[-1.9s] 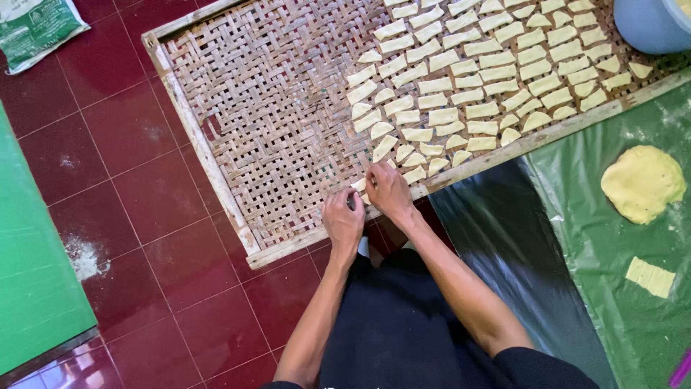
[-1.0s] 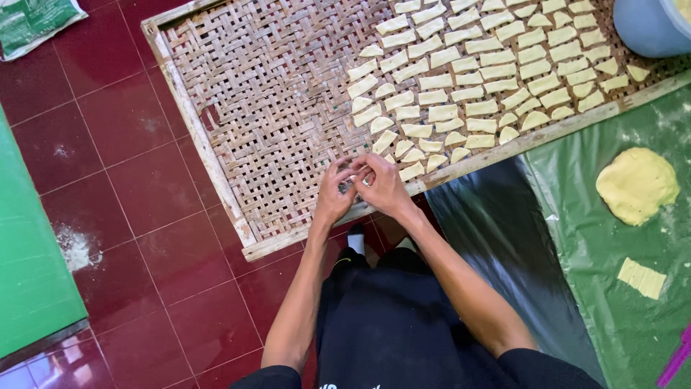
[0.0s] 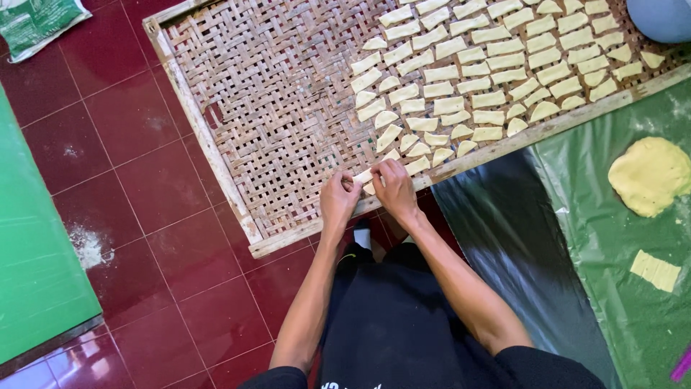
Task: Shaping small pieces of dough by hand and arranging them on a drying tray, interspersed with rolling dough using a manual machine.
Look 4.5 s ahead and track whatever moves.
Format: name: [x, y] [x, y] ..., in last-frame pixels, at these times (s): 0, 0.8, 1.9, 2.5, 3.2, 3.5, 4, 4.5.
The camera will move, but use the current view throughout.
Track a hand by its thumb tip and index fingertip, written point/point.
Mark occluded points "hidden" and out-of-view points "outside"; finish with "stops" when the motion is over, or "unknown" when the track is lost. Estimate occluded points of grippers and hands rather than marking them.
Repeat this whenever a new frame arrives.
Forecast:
pale dough strip: [363, 177] [336, 166] stops
pale dough strip: [670, 278] [670, 278] [679, 267] outside [613, 291] [476, 273] [385, 225] [334, 157]
pale dough strip: [640, 264] [640, 264] [677, 259] outside [575, 314] [461, 301] [379, 262] [324, 184]
left hand: [360, 187]/[354, 185] [450, 207]/[449, 205] [655, 248]/[655, 244] outside [562, 277]/[558, 291] [460, 278]/[458, 268] [378, 239]/[378, 234] [329, 168]/[323, 170]
right hand: [376, 174]/[372, 174] [511, 215]/[514, 210] [674, 260]/[684, 262] outside [617, 276]/[611, 267] [487, 259]/[484, 253] [391, 214]/[390, 205] [345, 149]/[345, 142]

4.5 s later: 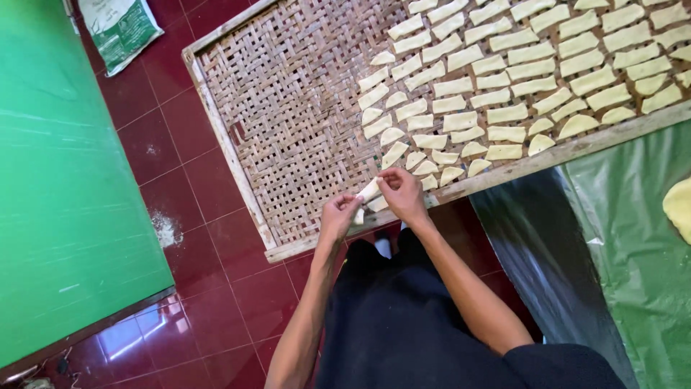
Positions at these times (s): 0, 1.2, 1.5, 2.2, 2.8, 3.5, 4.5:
pale dough strip: [369, 190] [357, 169] stops
pale dough strip: [358, 216] [320, 200] [320, 200] [344, 184] [354, 165] [355, 159] [351, 147]
left hand: [364, 199]/[359, 200] [328, 182]/[335, 181] [326, 180]/[335, 179] [346, 174]/[343, 165] [353, 167]/[339, 151] [351, 168]/[339, 152] [350, 185]/[351, 183]
right hand: [379, 183]/[380, 176] [375, 173]/[377, 170] [384, 168]/[384, 163] [349, 198]/[353, 182] [370, 167]/[370, 163] [372, 158]/[375, 154] [394, 168]/[398, 159]

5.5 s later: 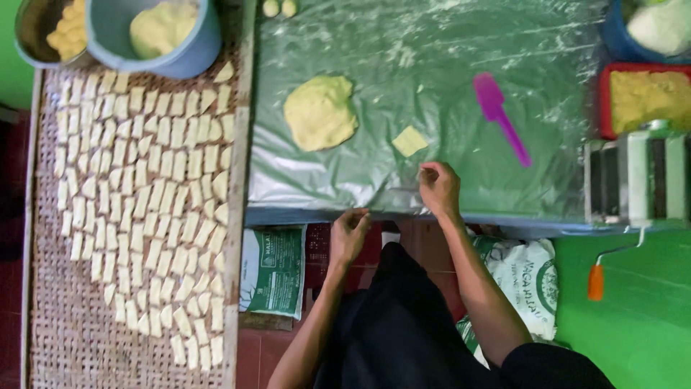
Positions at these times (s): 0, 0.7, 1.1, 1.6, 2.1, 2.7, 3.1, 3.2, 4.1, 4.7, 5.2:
pale dough strip: [415, 137] [444, 120] [455, 113] [497, 116] [430, 174] [246, 341] [182, 362] [175, 356] [181, 349] [152, 366] [152, 366]
pale dough strip: [404, 145] [439, 124] [442, 123] [463, 106] [400, 207] [257, 357] [198, 384] hidden hidden outside [146, 371]
left hand: [367, 217]/[367, 214] [437, 129]/[431, 118] [440, 124]/[434, 123] [456, 107]/[451, 106] [391, 188]/[399, 190] [249, 335]/[265, 325] [193, 367]/[196, 363] [188, 363]/[191, 361] [184, 361]/[190, 358] [147, 388]/[148, 375] [149, 372]/[145, 369]
right hand: [421, 175]/[421, 169] [445, 119]/[446, 112] [456, 114]/[457, 105] [503, 120]/[499, 114] [424, 182]/[420, 168] [245, 338]/[241, 333] [167, 368]/[161, 362] [168, 357]/[158, 353] [179, 345]/[180, 340] [148, 378]/[152, 367] [167, 349]/[167, 344]

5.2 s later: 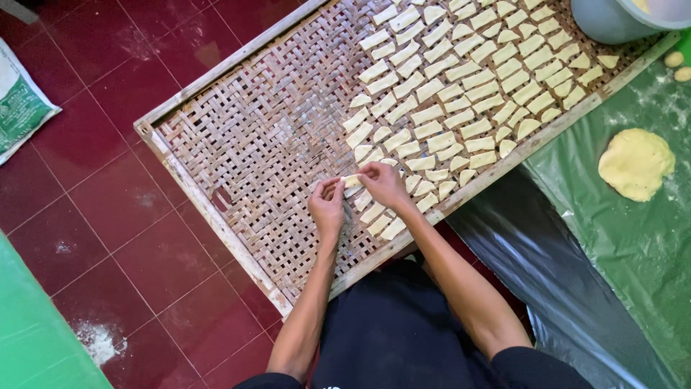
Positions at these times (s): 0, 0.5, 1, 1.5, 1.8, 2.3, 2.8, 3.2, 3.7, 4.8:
pale dough strip: [351, 180] [344, 174] [347, 172] [364, 155] stops
small dough ball: [682, 73] [682, 73] [682, 73] [682, 73] [682, 73] [682, 73] [682, 73] [682, 73] [682, 73] outside
left hand: [344, 182]/[339, 177] [339, 182]/[339, 176] [344, 187]/[343, 179] [365, 196]/[366, 188] [450, 209]/[453, 207] [566, 209]/[560, 211] [628, 202]/[615, 207] [674, 153]/[682, 140] [680, 134]/[678, 122] [684, 136]/[671, 132]
right hand: [358, 180]/[358, 175] [354, 170]/[356, 164] [355, 165]/[356, 164] [464, 242]/[461, 236] [506, 275]/[504, 268] [566, 239]/[562, 233] [634, 200]/[635, 195] [670, 168]/[682, 159] [665, 115]/[667, 110] outside

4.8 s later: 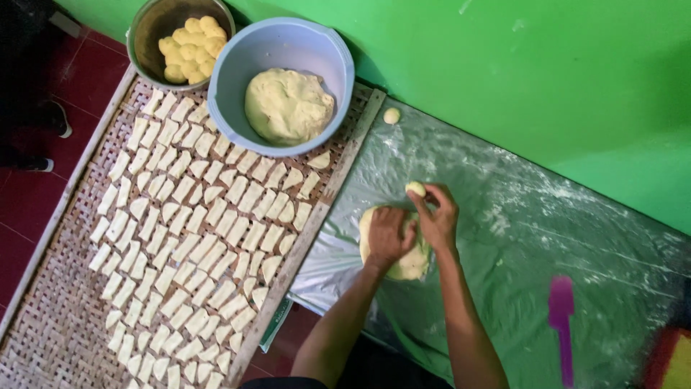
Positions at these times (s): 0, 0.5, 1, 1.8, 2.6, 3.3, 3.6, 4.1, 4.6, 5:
small dough ball: [416, 190] [437, 293] [464, 330] [465, 335] [468, 342] [468, 350] [481, 348] [475, 352] [455, 375] [423, 386]
left hand: [414, 223]/[407, 218] [449, 294]/[452, 289] [489, 340]/[464, 301] [490, 349]/[472, 354] [472, 342]/[465, 339] [494, 357]/[481, 357] [485, 350]/[472, 344] [458, 347]/[445, 330] [463, 372]/[445, 361] outside/[431, 386]
right hand: [408, 194]/[418, 187] [437, 303]/[438, 290] [457, 336]/[450, 322] [446, 344]/[442, 320] [446, 353]/[440, 326] [454, 359]/[453, 331] [471, 357]/[464, 340] [465, 368]/[465, 341] [443, 388]/[447, 366] outside/[435, 375]

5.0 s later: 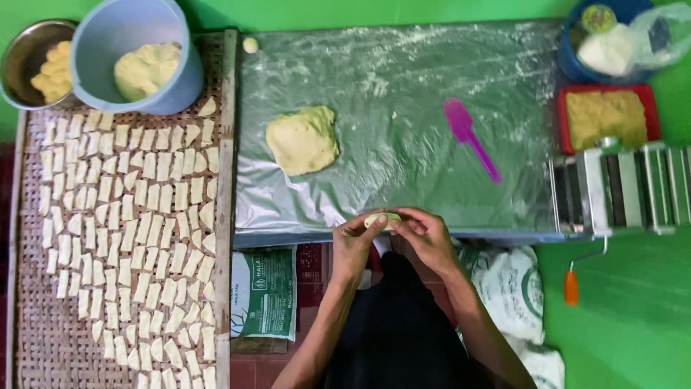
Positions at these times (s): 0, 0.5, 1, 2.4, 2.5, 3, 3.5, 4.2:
small dough ball: [381, 220] [375, 238] [381, 241] [387, 250] [387, 252] [369, 245] [355, 244] [348, 258]
left hand: [388, 217]/[383, 212] [378, 244]/[364, 220] [373, 239]/[371, 228] [380, 247]/[378, 239] [383, 247]/[380, 241] [353, 245]/[349, 230] [343, 245]/[344, 240] [356, 258]/[360, 266]
right hand: [392, 226]/[393, 213] [384, 245]/[386, 229] [379, 257]/[383, 227] [393, 244]/[390, 239] [391, 245]/[388, 234] [378, 234]/[376, 234] [373, 233]/[357, 226] [347, 273]/[341, 254]

